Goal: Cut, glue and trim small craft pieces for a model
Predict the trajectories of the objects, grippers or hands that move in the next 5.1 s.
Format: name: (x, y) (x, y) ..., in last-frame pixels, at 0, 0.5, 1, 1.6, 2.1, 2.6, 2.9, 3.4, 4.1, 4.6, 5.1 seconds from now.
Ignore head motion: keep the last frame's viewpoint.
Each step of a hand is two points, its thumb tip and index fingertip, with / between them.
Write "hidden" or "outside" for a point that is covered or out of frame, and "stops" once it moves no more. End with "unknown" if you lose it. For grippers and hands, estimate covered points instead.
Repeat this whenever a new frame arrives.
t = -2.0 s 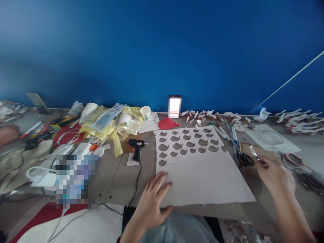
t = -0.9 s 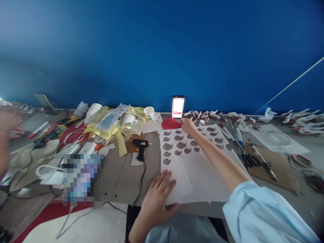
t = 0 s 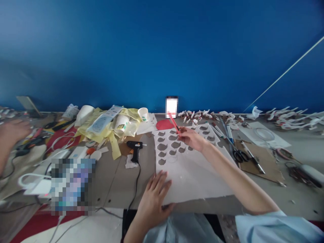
red craft knife: (174, 123) (192, 155) (196, 160) (202, 164) (207, 170) (187, 186) (185, 187) (184, 186) (181, 185) (180, 183) (180, 188)
left hand: (169, 201)/(172, 183) (174, 207)/(175, 185) (174, 208)/(175, 186) (183, 209)/(182, 183) (178, 195)/(177, 172) (176, 194)/(176, 173) (176, 195)/(176, 174) (176, 195)/(176, 173) (171, 190)/(176, 174) (171, 190)/(176, 172) (170, 188)/(176, 174)
right hand: (179, 134)/(177, 129) (194, 160)/(187, 158) (198, 164)/(195, 174) (203, 167)/(202, 153) (199, 168)/(197, 164) (181, 180)/(177, 171) (180, 180)/(176, 171) (179, 179)/(175, 171) (177, 178)/(172, 168) (176, 177)/(171, 168) (176, 181)/(170, 172)

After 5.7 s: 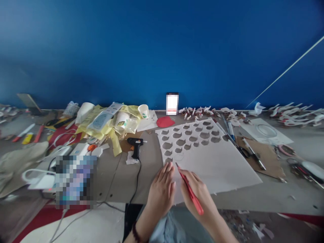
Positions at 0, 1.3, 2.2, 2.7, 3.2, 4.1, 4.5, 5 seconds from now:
red craft knife: (190, 189) (192, 170) (191, 169) (191, 167) (194, 169) (207, 162) (195, 157) (195, 158)
left hand: (171, 182)/(176, 168) (168, 183)/(171, 166) stops
right hand: (182, 180)/(176, 171) (186, 170)/(180, 164) (185, 168)/(178, 162) (186, 167)/(177, 162) (189, 168)/(179, 163) (198, 163)/(192, 159) (187, 160)/(185, 157) (187, 161)/(185, 158)

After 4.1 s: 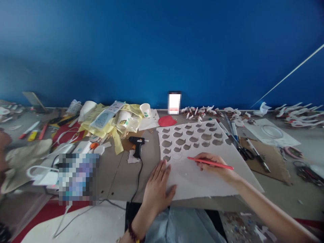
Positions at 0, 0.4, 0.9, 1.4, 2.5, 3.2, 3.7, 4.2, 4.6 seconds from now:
red craft knife: (209, 163) (197, 157) (197, 158) (197, 158) (197, 157) (200, 157) (201, 157) (210, 148) (198, 144)
right hand: (200, 164)/(194, 159) (189, 160)/(187, 157) (189, 161)/(186, 158) (189, 161)/(186, 158) (192, 161)/(188, 159) (194, 160)/(191, 159) (195, 160)/(192, 158) (201, 146)/(201, 149) (188, 139)/(195, 147)

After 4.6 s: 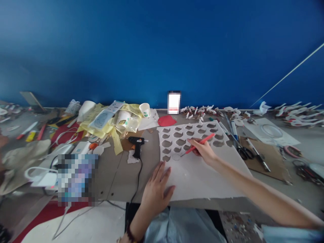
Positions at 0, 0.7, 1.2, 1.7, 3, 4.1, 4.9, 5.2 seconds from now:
red craft knife: (198, 144) (193, 145) (193, 145) (193, 145) (197, 143) (213, 141) (195, 179) (193, 176)
right hand: (188, 139)/(196, 147) (183, 142)/(191, 148) (184, 144)/(191, 149) (184, 145)/(192, 149) (190, 143)/(194, 149) (204, 139)/(202, 144) (191, 174)/(186, 166) (189, 172)/(184, 164)

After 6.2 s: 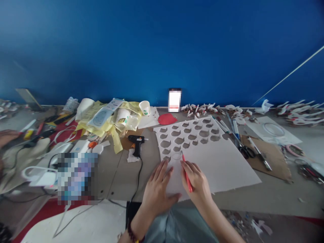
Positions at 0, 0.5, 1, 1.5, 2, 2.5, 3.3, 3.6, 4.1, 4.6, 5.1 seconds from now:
red craft knife: (187, 173) (188, 176) (189, 182) (200, 186) (209, 145) (194, 134) (196, 138) (195, 138) (193, 137) stops
right hand: (184, 170)/(178, 163) (185, 174)/(179, 170) (187, 180)/(180, 176) (195, 182)/(190, 173) (204, 147)/(199, 144) (186, 131)/(191, 138) (187, 137)/(194, 142) (186, 138)/(193, 142) (184, 139)/(189, 142) (184, 138)/(188, 141) (187, 135)/(191, 139)

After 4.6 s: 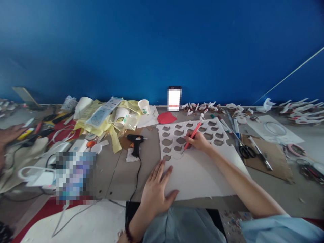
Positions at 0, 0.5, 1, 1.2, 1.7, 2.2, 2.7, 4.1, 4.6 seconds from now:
red craft knife: (192, 136) (194, 135) (205, 129) (210, 130) (201, 148) (199, 151) (199, 153) (202, 156) (204, 148)
right hand: (184, 138)/(188, 141) (187, 134)/(191, 139) (196, 126)/(199, 132) (198, 127)/(200, 133) (192, 148)/(192, 149) (191, 151)/(191, 152) (191, 154)/(189, 153) (194, 156)/(192, 158) (196, 148)/(195, 149)

